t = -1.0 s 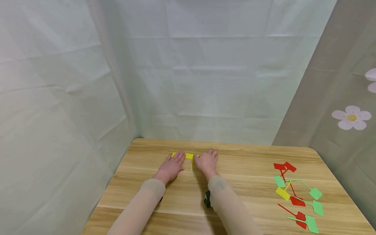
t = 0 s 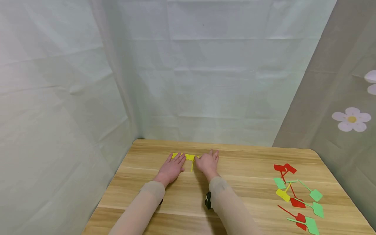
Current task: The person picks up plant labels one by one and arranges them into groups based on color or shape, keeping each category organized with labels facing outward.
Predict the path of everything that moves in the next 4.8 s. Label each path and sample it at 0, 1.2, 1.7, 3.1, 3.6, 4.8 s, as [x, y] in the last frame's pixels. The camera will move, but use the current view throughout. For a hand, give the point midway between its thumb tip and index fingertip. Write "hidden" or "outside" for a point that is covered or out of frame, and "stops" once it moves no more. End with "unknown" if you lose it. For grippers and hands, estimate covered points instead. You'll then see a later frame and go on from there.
left hand: [178, 164] [180, 164] [180, 163] [190, 162] [189, 163] [188, 165]
right hand: [191, 160] [192, 159] [197, 154] [212, 160] [212, 160] [233, 168]

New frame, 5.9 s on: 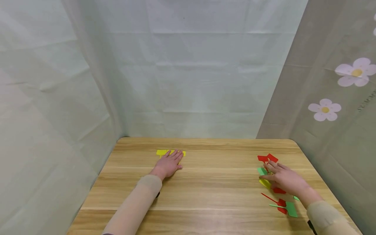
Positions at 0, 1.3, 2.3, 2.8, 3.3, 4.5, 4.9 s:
yellow T-shaped plant label: [265, 183] [265, 183] [265, 183] [265, 183] [262, 178] [260, 177] [241, 167]
right hand: [260, 183] [259, 181] [271, 172] [270, 170] [270, 172] [272, 171] [252, 167]

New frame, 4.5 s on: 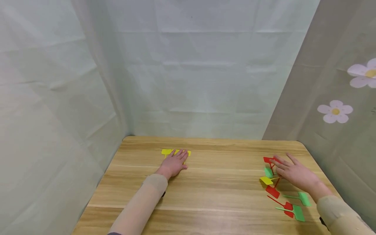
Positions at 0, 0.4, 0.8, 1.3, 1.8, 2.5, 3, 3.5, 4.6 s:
yellow T-shaped plant label: [267, 181] [248, 170] [207, 154] [199, 153] [196, 155] [199, 153] [196, 154] stops
right hand: [279, 173] [258, 168] [217, 157] [204, 157] [201, 157] [196, 159] [192, 160] stops

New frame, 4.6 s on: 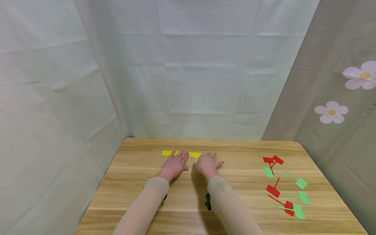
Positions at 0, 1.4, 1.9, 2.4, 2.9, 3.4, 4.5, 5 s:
right hand: [191, 163] [221, 182] [237, 184] [235, 182] [239, 185] [254, 180] [265, 187] [265, 189]

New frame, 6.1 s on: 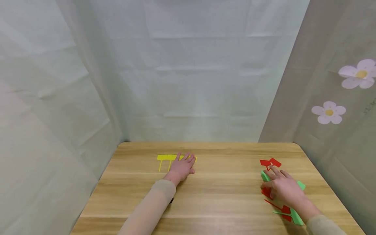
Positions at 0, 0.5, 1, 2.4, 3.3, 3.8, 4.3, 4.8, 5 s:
red T-shaped plant label: [266, 192] [269, 193] [248, 170] [202, 160] stops
right hand: [264, 190] [263, 191] [246, 170] [201, 160] stops

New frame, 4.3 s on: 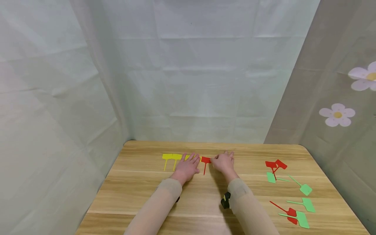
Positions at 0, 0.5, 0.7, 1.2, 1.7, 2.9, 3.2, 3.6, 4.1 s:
right hand: [206, 161] [207, 160] [207, 160] [209, 160] [213, 157] [220, 157] [222, 158] [227, 158] [252, 158]

